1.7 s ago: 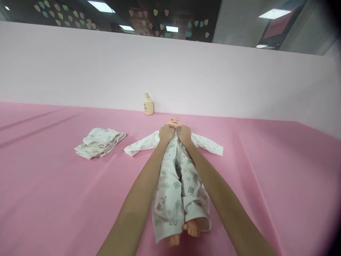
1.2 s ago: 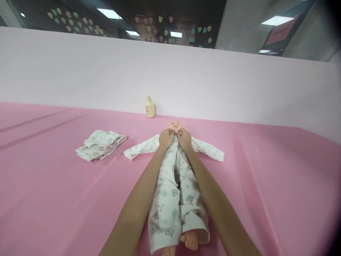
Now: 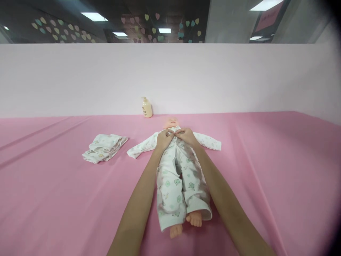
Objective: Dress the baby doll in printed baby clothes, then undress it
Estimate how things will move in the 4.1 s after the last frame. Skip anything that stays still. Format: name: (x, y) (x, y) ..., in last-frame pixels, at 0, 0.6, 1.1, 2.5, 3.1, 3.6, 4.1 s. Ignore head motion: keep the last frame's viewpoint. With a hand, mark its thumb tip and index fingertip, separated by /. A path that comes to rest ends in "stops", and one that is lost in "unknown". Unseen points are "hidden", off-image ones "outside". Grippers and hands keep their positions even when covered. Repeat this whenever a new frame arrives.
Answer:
left hand: (174, 133)/(174, 134) (173, 132)/(174, 132) (177, 139)/(174, 141) (174, 142)/(174, 144) (165, 138)/(166, 134) (175, 134)/(173, 131) (177, 145)/(173, 141)
right hand: (175, 135)/(174, 135) (175, 135)/(174, 135) (181, 138)/(182, 139) (178, 142)/(183, 144) (190, 135)/(191, 139) (181, 132)/(179, 131) (180, 146)/(179, 144)

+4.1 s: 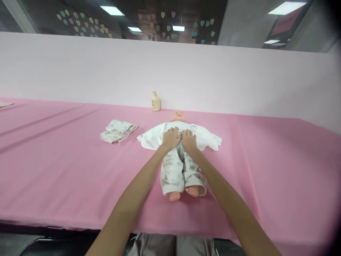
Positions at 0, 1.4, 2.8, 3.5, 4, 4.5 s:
printed baby pants: (182, 165) (181, 174) (181, 194) (184, 203) (182, 206) (181, 212)
left hand: (181, 134)/(178, 131) (180, 161)/(174, 160) (177, 202)/(178, 189) (176, 209)/(176, 210) (176, 210)/(176, 207) (171, 214)/(172, 207)
right hand: (184, 135)/(183, 134) (183, 159)/(188, 156) (181, 199)/(189, 190) (193, 209)/(188, 199) (197, 210)/(188, 205) (194, 212)/(186, 206)

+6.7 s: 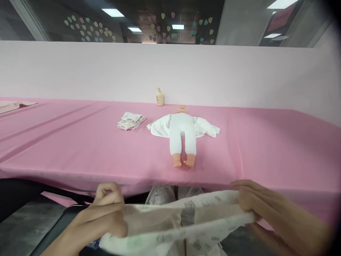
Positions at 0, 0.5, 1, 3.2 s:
printed baby pants: hidden hidden (192, 212) (204, 186)

